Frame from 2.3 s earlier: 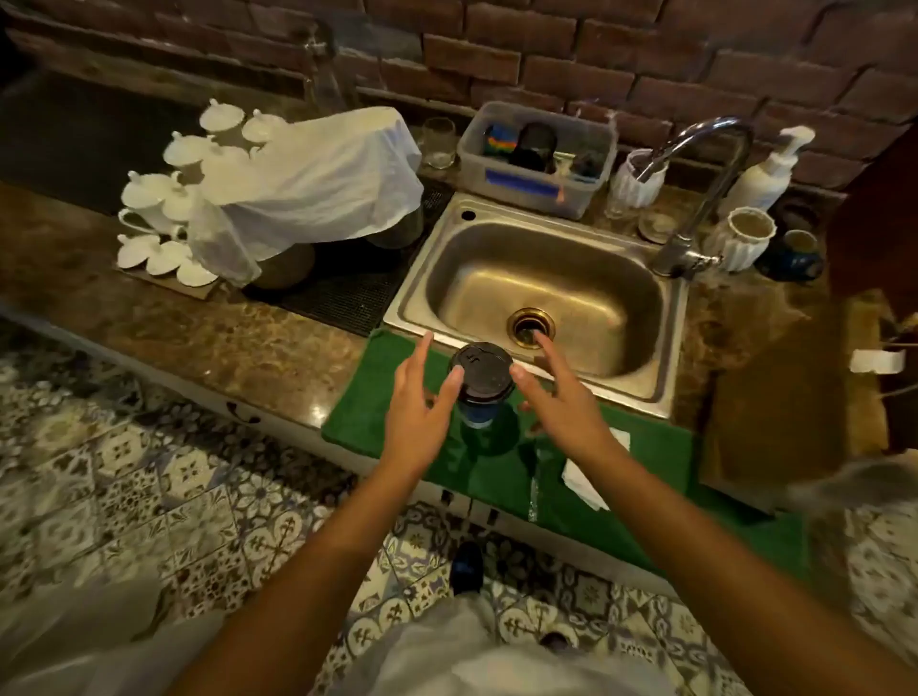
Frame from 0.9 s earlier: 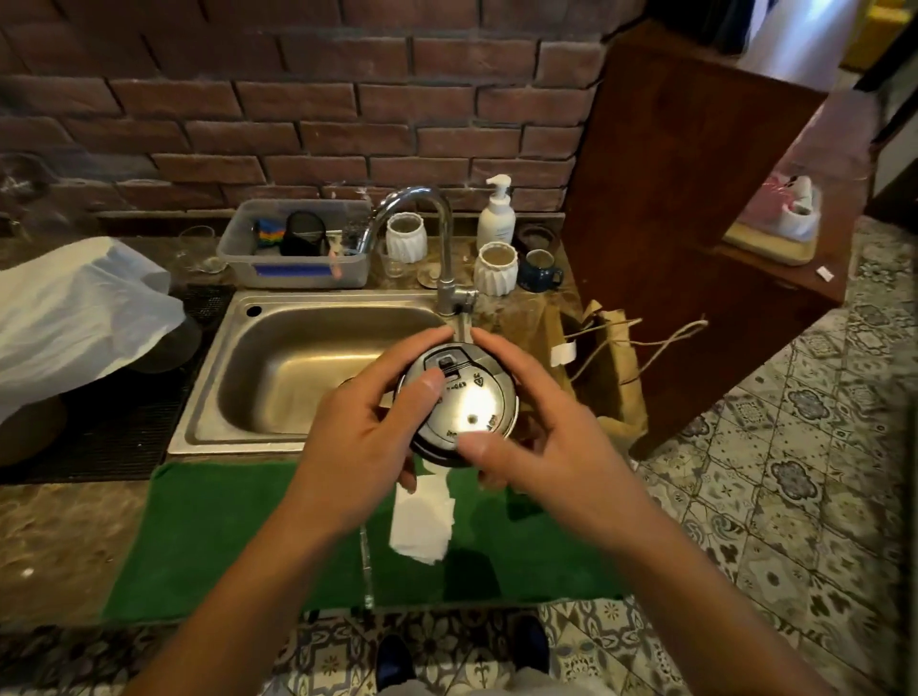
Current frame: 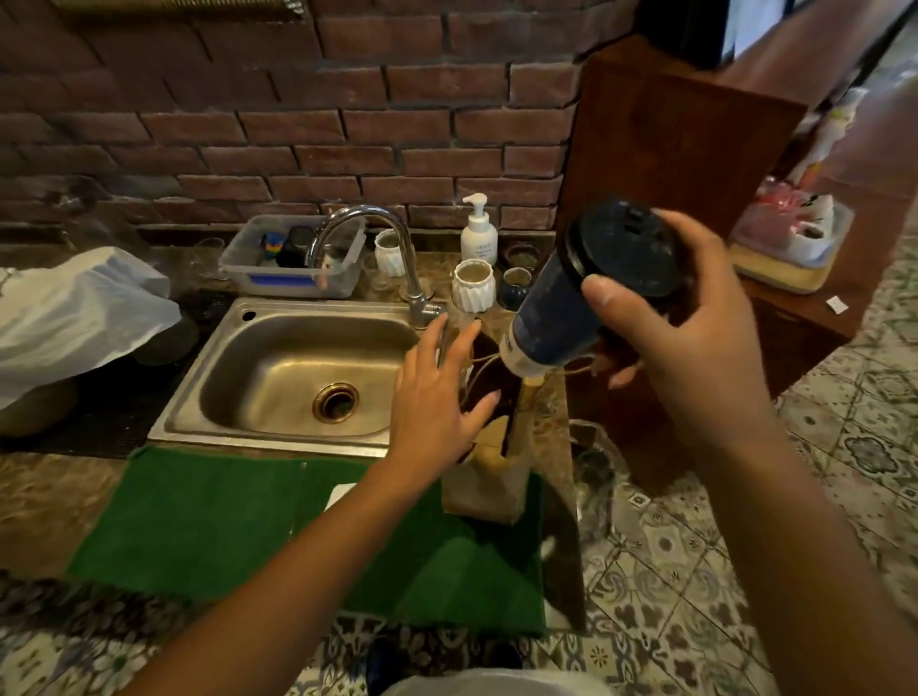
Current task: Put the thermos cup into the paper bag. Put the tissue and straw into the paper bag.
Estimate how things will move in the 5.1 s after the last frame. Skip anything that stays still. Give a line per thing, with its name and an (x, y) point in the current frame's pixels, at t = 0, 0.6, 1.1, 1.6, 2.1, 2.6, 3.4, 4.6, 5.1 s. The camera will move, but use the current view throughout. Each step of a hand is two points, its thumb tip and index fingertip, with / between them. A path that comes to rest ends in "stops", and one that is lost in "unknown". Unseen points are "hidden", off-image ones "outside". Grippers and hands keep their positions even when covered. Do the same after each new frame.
blue cup with black lid: (588, 287) (544, 320) (501, 367) (470, 398) (474, 406) stops
brown paper bag with handles: (492, 445) (482, 443) (480, 448) (470, 454) (462, 451) (461, 447) (467, 437) stops
white tissue: (341, 498) (341, 498) (341, 498) (341, 498) (341, 498) (341, 498) (341, 498) (326, 513) (256, 453)
plastic-wrapped straw: (298, 502) (298, 502) (298, 502) (298, 502) (298, 502) (298, 502) (298, 502) (292, 507) (205, 469)
left hand: (497, 393)/(472, 320) (441, 369)/(415, 307) (419, 375)/(389, 311) (400, 390)/(364, 331) (388, 389)/(348, 332) (394, 380)/(356, 324) (394, 372)/(343, 318) (278, 528)/(280, 496) (216, 438)/(232, 419)
right hand: (595, 285)/(650, 210) (536, 339)/(604, 265) (475, 384)/(519, 312) (459, 427)/(486, 358) (471, 438)/(502, 388) (466, 416)/(464, 360) (378, 330)/(385, 319) (332, 517)/(342, 508) (286, 440)/(273, 402)

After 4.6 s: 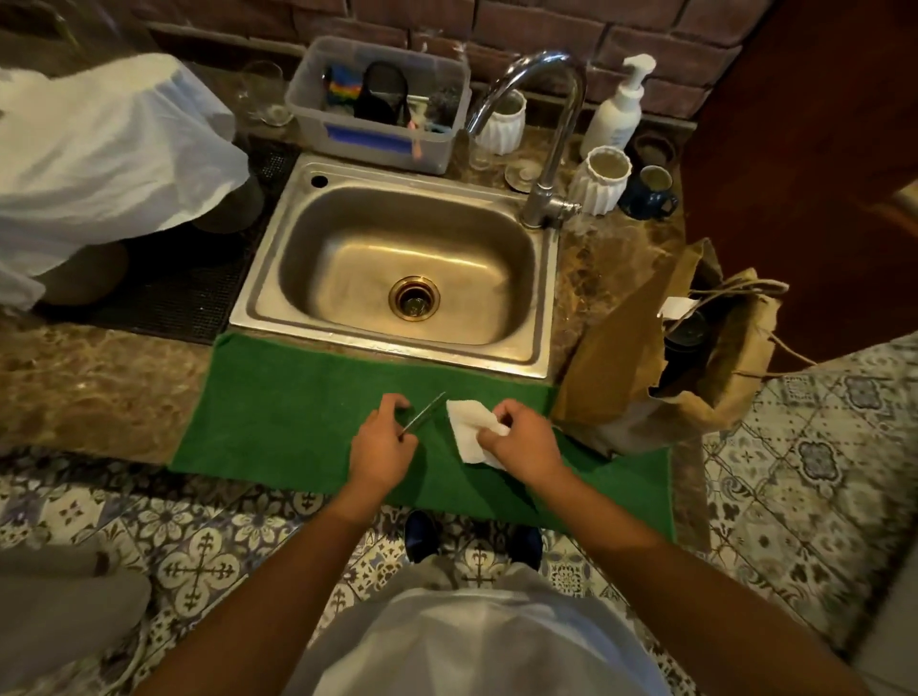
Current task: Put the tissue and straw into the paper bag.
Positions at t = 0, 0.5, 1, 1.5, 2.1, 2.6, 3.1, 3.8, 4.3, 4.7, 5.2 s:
brown paper bag with handles: (663, 366) (663, 366) (663, 366) (663, 366) (686, 392) (664, 397) (648, 395) (643, 388) (651, 384) (649, 380) (647, 370)
white tissue: (476, 432) (512, 390) (699, 372) outside outside (902, 282) (756, 346) (666, 384) (657, 388) (663, 397) hidden
plastic-wrapped straw: (419, 416) (426, 398) (663, 288) (709, 280) (723, 279) (698, 328) (652, 296) (628, 298) (617, 301) (610, 305) (630, 284)
left hand: (408, 437)/(408, 404) (443, 363)/(457, 341) (672, 338)/(673, 235) (706, 316)/(699, 279) (675, 343)/(732, 276) (712, 342)/(690, 291) (656, 343)/(651, 286) (616, 344)/(619, 295) (622, 347)/(629, 294) (630, 349)/(628, 294) (655, 347)/(647, 281)
right hand: (480, 435)/(492, 428) (539, 376)/(532, 331) (742, 361)/(828, 257) outside outside (916, 245)/outside (754, 322)/(728, 293) (664, 369)/(635, 377) (665, 369)/(633, 367) (696, 333)/(672, 328) (717, 275)/(697, 277)

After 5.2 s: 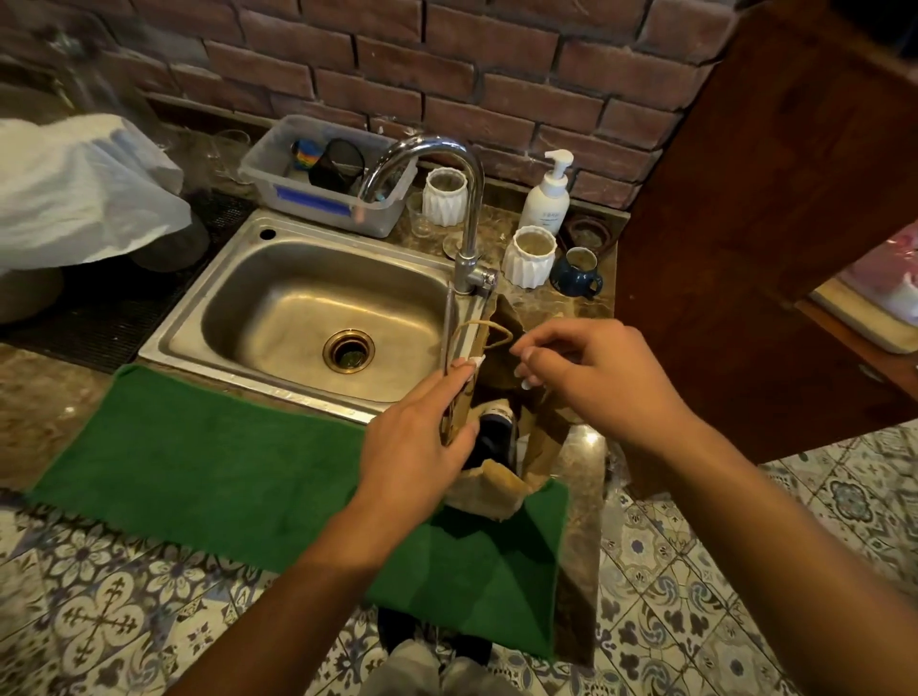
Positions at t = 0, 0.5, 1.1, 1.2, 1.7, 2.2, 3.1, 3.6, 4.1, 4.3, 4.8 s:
blue cup with black lid: (492, 438) (492, 438) (492, 438) (492, 438) (492, 438) (492, 438) (492, 438) (488, 435) (503, 427) (508, 402) (509, 396)
plastic-wrapped straw: (448, 349) (456, 334) (473, 334) (472, 334) (477, 332) (589, 312) hidden hidden hidden hidden hidden
left hand: (481, 416)/(474, 348) (486, 408)/(480, 341) (485, 416)/(499, 358) (484, 416)/(497, 358) (478, 414)/(498, 365) (479, 410)/(491, 349) (459, 407)/(492, 345) (455, 405)/(498, 346) (445, 413)/(491, 349) (448, 411)/(493, 347) (456, 407)/(496, 343)
right hand: (527, 347)/(511, 347) (530, 242)/(515, 251) (473, 244)/(466, 247) (466, 258)/(461, 260) (494, 262)/(492, 284) (646, 200)/(641, 209) (559, 353)/(563, 351) (494, 440)/(502, 414) (510, 428)/(502, 405) (523, 381)/(518, 361) (505, 384)/(507, 340)

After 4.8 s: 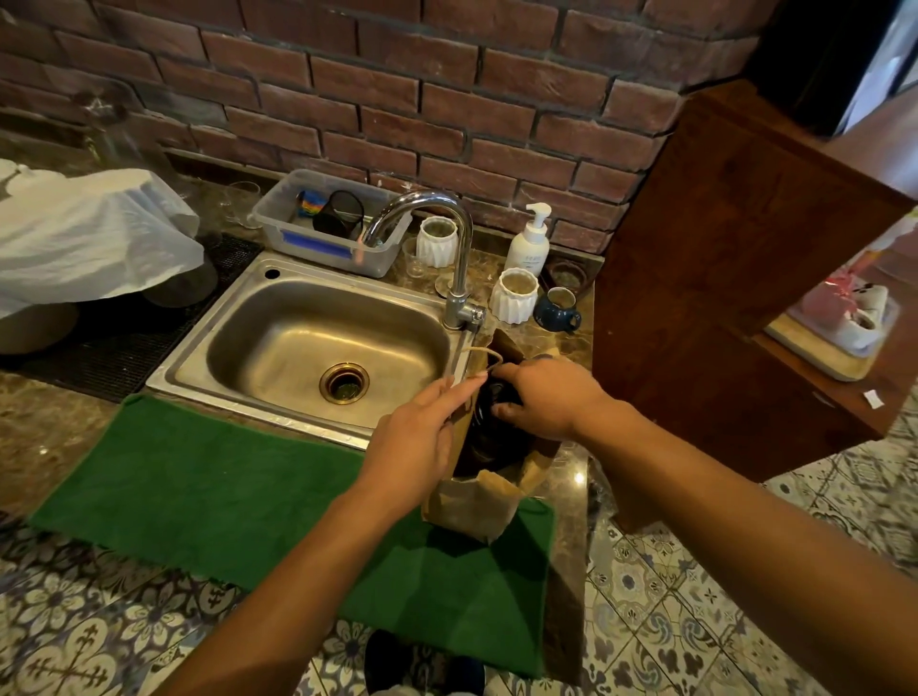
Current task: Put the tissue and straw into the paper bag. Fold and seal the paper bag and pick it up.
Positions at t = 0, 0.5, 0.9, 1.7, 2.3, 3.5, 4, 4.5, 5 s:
brown paper bag with handles: (488, 462) (504, 461) (513, 461) (506, 470) (486, 463) (476, 471) stops
left hand: (449, 425)/(484, 367) (490, 427)/(470, 348) (526, 468)/(459, 380) (454, 436)/(471, 366) (452, 418)/(453, 366) (421, 420)/(449, 415) (472, 431)/(458, 427) (465, 427)/(458, 429) (446, 445)/(459, 419)
right hand: (492, 405)/(494, 367) (642, 413)/(628, 410) (551, 424)/(541, 413) (548, 408)/(551, 328) (528, 410)/(517, 392) (544, 425)/(502, 398) (543, 421)/(515, 401) (525, 429)/(506, 372) (519, 423)/(493, 403)

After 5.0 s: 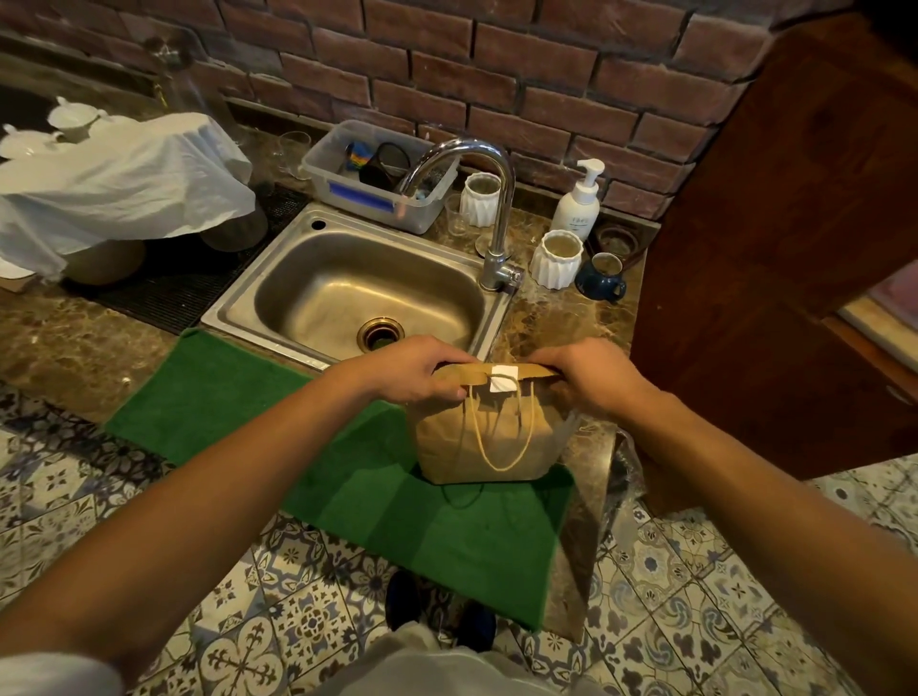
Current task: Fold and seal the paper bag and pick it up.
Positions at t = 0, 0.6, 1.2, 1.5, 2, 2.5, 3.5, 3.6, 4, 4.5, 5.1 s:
left hand: (464, 396)/(481, 373) (431, 378)/(471, 377) (436, 383)/(469, 379) (456, 382)/(475, 383) (489, 370)/(479, 373) (486, 368)/(478, 375) (482, 373)/(476, 380) (485, 377)/(479, 383) (489, 383)/(480, 390) (505, 382)/(493, 377) (508, 386)/(489, 381)
right hand: (541, 383)/(517, 361) (550, 388)/(519, 347) (521, 388)/(513, 369) (528, 370)/(517, 364) (536, 375)/(524, 371) (516, 378)/(513, 356) (502, 375)/(494, 357) (498, 379)/(496, 370) (493, 382)/(506, 380) (502, 385)/(507, 374) (501, 388)/(508, 375)

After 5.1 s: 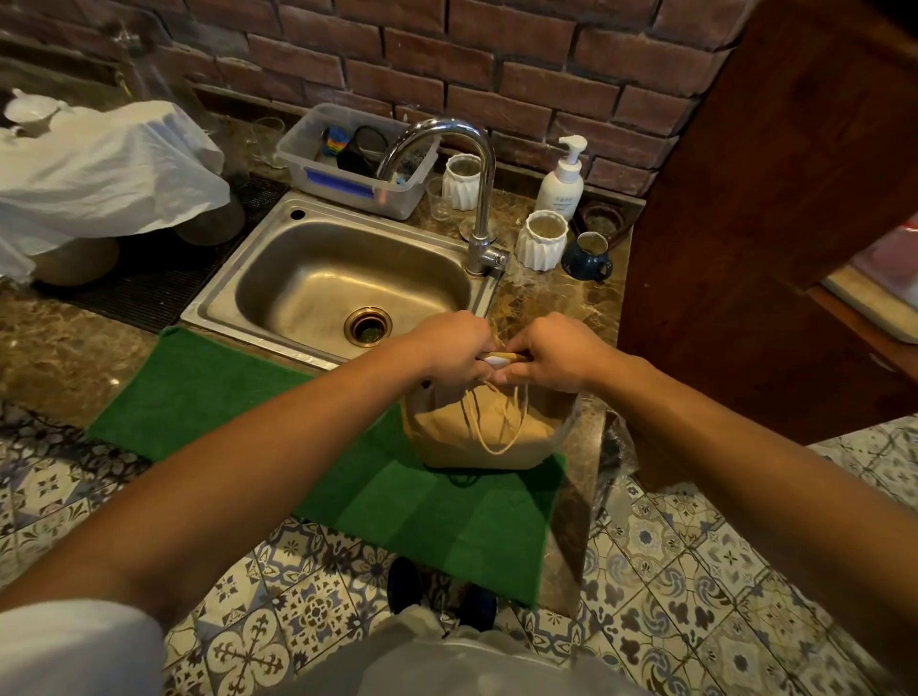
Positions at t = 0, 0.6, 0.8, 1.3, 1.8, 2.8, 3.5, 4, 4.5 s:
left hand: (495, 371)/(476, 367) (500, 375)/(466, 380) (480, 394)/(471, 374) (443, 388)/(452, 369) (416, 368)/(445, 356) (456, 366)/(463, 335) (446, 368)/(455, 361) (482, 373)/(474, 374) (476, 371)/(470, 372)
right hand: (488, 373)/(495, 360) (504, 362)/(508, 370) (518, 364)/(523, 364) (554, 399)/(546, 357) (575, 377)/(552, 359) (553, 374)/(542, 362) (529, 371)/(524, 373) (503, 385)/(495, 370) (516, 367)/(523, 365)

